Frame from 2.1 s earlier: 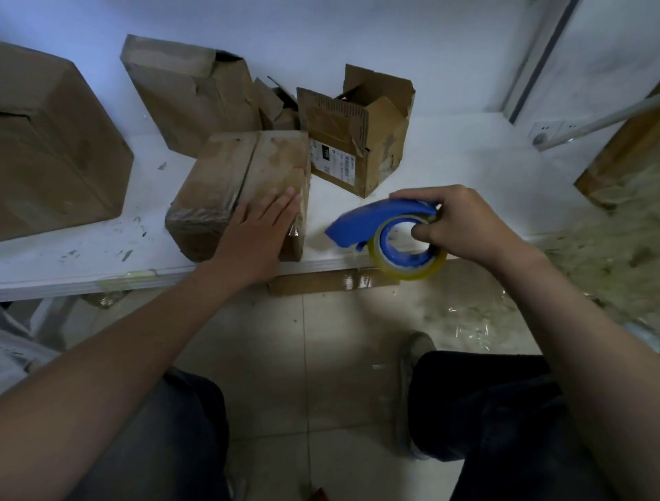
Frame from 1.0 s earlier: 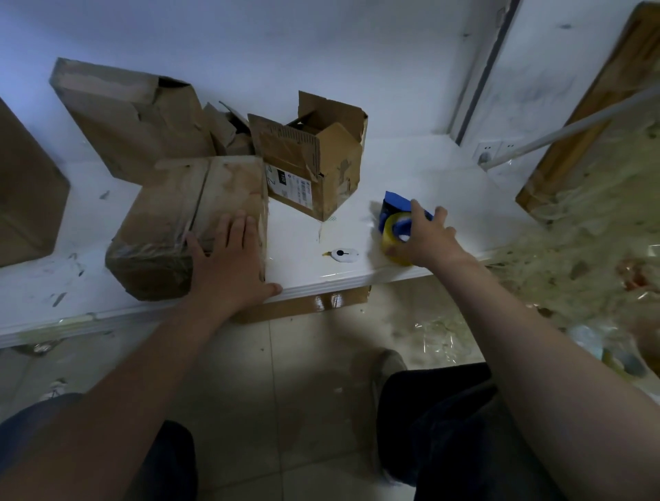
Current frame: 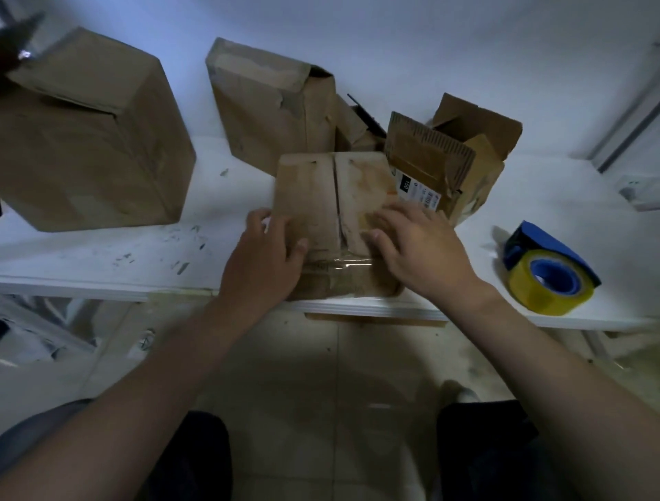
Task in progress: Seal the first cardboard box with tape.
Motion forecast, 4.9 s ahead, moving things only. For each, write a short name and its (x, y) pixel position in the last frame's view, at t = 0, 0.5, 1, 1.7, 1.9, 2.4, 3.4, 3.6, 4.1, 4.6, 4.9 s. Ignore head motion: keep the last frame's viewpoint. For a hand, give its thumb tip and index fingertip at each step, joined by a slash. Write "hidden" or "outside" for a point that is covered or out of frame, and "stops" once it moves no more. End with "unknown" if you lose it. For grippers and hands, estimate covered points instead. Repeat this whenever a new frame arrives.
closed worn cardboard box: (336, 222) (337, 221) (337, 223) (338, 222) (338, 222) (340, 220) (351, 185) (425, 115) outside (597, 173) (588, 181)
left hand: (306, 238)/(292, 219) (335, 238)/(327, 206) (298, 229)/(280, 193) (353, 260)/(308, 201) (351, 268)/(309, 201) (329, 261)/(289, 192) (327, 262)/(284, 217) (393, 203)/(337, 141) (623, 131)/(605, 95) (579, 194)/(560, 183) (567, 207)/(563, 193)
right hand: (373, 229)/(375, 215) (340, 236)/(337, 208) (393, 227)/(389, 197) (347, 221)/(349, 199) (342, 250)/(349, 200) (371, 260)/(378, 203) (402, 260)/(424, 191) (496, 209)/(534, 131) outside outside (610, 206)/(636, 160)

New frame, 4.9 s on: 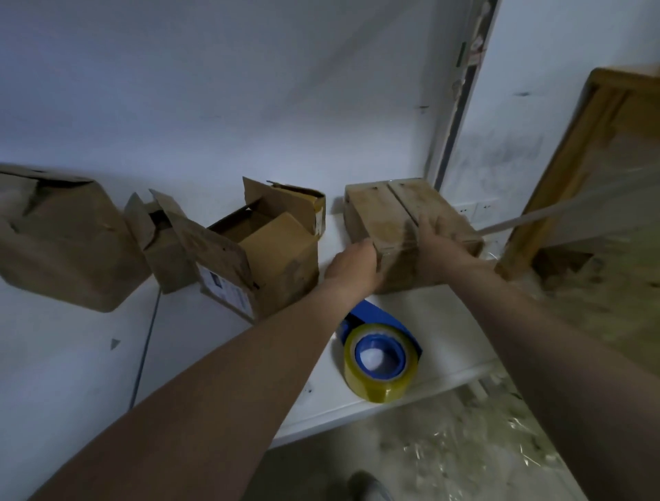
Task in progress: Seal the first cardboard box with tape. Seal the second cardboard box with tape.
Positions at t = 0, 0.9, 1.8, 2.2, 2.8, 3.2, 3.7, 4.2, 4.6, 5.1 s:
closed worn cardboard box: (405, 232) (419, 222) stops
blue tape dispenser with yellowish tape roll: (378, 353) (378, 353) (378, 353) (378, 353) (378, 353) (378, 353) (362, 356) (370, 341) (224, 297) (76, 300)
small cardboard box with white shipping label: (251, 256) (238, 266) (19, 428) (38, 412) (50, 412) (66, 400) (41, 411) (43, 411) (37, 418) (37, 418)
left hand: (378, 272)/(373, 258) (94, 361)/(87, 302) outside outside outside (12, 449)/(7, 364) (114, 408)/(98, 349) (142, 379)/(120, 340) (28, 348)/(69, 337) outside/(13, 328)
right hand: (419, 258)/(426, 212) (231, 286)/(222, 293) (92, 441)/(51, 472) (52, 422)/(65, 380) (28, 407)/(57, 319) (85, 384)/(93, 348) (328, 343)/(333, 324) (377, 361)/(399, 335) (232, 326)/(244, 277) (100, 317)/(84, 267)

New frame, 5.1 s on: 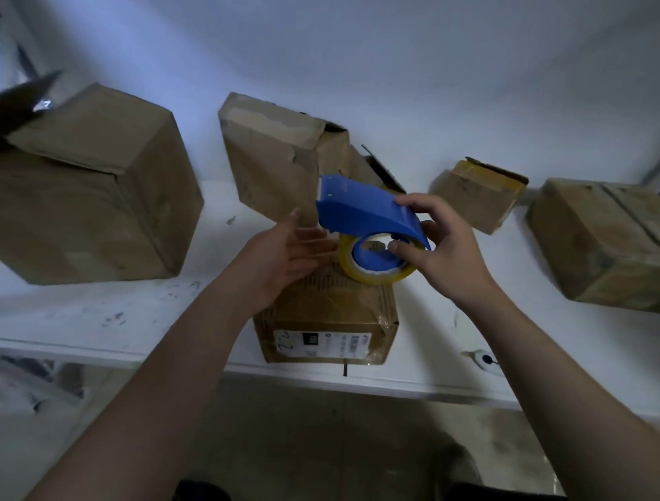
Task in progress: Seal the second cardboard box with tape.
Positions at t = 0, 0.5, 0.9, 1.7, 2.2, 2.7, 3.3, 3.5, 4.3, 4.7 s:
blue tape dispenser with yellowish tape roll: (374, 227) (365, 231) (348, 241) (351, 247) (347, 249) (349, 250) (348, 251) (350, 251) stops
left hand: (302, 212)/(324, 237) (313, 225)/(314, 237) (285, 247)/(288, 245) (238, 259)/(239, 266) (242, 260)/(243, 266) (246, 261)/(246, 267) (264, 268)/(264, 273) (268, 298)/(249, 282) (298, 286)/(290, 240) (297, 292)/(290, 247)
right hand: (391, 246)/(397, 203) (387, 250)/(389, 206) (384, 251)/(379, 204) (391, 249)/(360, 204) (388, 249)/(360, 205) (391, 250)/(364, 205) (389, 252)/(364, 206) (389, 251)/(365, 207) (392, 254)/(372, 206) (397, 253)/(373, 206)

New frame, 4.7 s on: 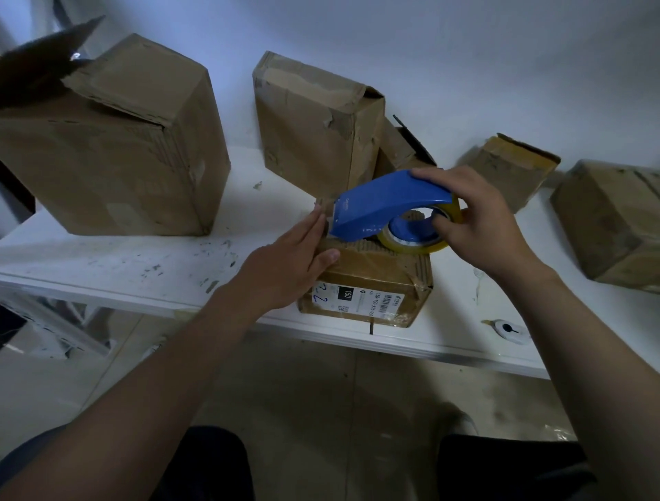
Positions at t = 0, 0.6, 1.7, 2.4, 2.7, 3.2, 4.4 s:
blue tape dispenser with yellowish tape roll: (399, 211) (442, 215) (470, 231) (528, 247) (498, 258) (431, 263) (447, 274)
small cardboard box with white shipping label: (365, 269) (369, 266) (375, 263) (375, 263) (374, 263) (302, 267) (311, 265)
left hand: (339, 250)/(328, 208) (340, 248)/(330, 208) (400, 266)/(358, 218) (398, 264)/(358, 218) (396, 260)/(360, 216) (391, 290)/(365, 227) (356, 295)/(322, 218)
right hand: (435, 219)/(417, 170) (476, 225)/(459, 176) (508, 243)/(491, 195) (563, 260)/(554, 210) (536, 271)/(519, 224) (460, 275)/(448, 231) (476, 287)/(470, 241)

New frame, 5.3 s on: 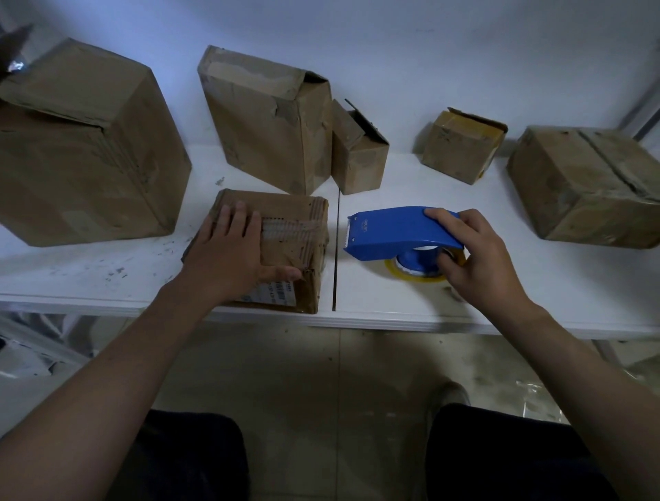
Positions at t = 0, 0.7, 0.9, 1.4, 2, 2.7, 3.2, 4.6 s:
blue tape dispenser with yellowish tape roll: (408, 241) (397, 240) (390, 241) (397, 260) (402, 247) (388, 251) (397, 244) (397, 244)
small cardboard box with white shipping label: (260, 250) (260, 251) (259, 251) (259, 251) (259, 250) (267, 248) (272, 239) (266, 234)
left hand: (297, 266)/(256, 206) (296, 266)/(256, 206) (297, 266)/(256, 205) (297, 267)/(256, 205) (304, 266)/(275, 210) (316, 273)/(317, 226) (245, 263)/(281, 232) (262, 250)/(262, 234)
right hand: (442, 253)/(432, 207) (433, 235)/(402, 195) (425, 226)/(391, 193) (420, 242)/(391, 215) (422, 253)/(430, 252) (380, 249)/(403, 212) (285, 232)/(277, 221) (273, 218)/(268, 211)

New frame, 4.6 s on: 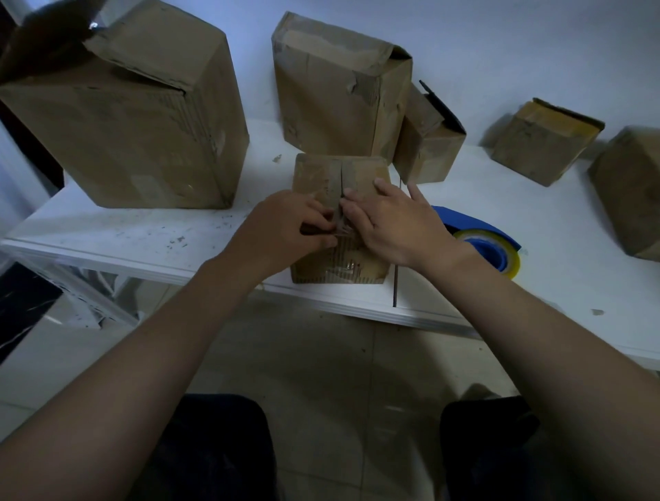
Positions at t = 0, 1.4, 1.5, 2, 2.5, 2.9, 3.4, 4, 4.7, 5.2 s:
blue tape dispenser with yellowish tape roll: (482, 244) (478, 255) (479, 254) (499, 250) (523, 212) (517, 211) (492, 215) (447, 216) (468, 220) (473, 225)
left hand: (335, 236)/(334, 219) (371, 237)/(372, 211) (383, 237)/(383, 211) (416, 219)/(419, 205) (472, 188)/(430, 179) (430, 195)/(419, 186) (394, 185)/(392, 190) (344, 214)/(331, 213) (289, 210)/(261, 218) (282, 212)/(247, 217)
right hand: (351, 203)/(340, 195) (502, 254)/(502, 243) (497, 262)/(508, 254) (505, 258)/(526, 238) (522, 230)/(550, 191) (516, 227)/(542, 183) (498, 223)/(517, 166) (470, 236)/(461, 171) (478, 237)/(477, 183) (488, 245)/(492, 190)

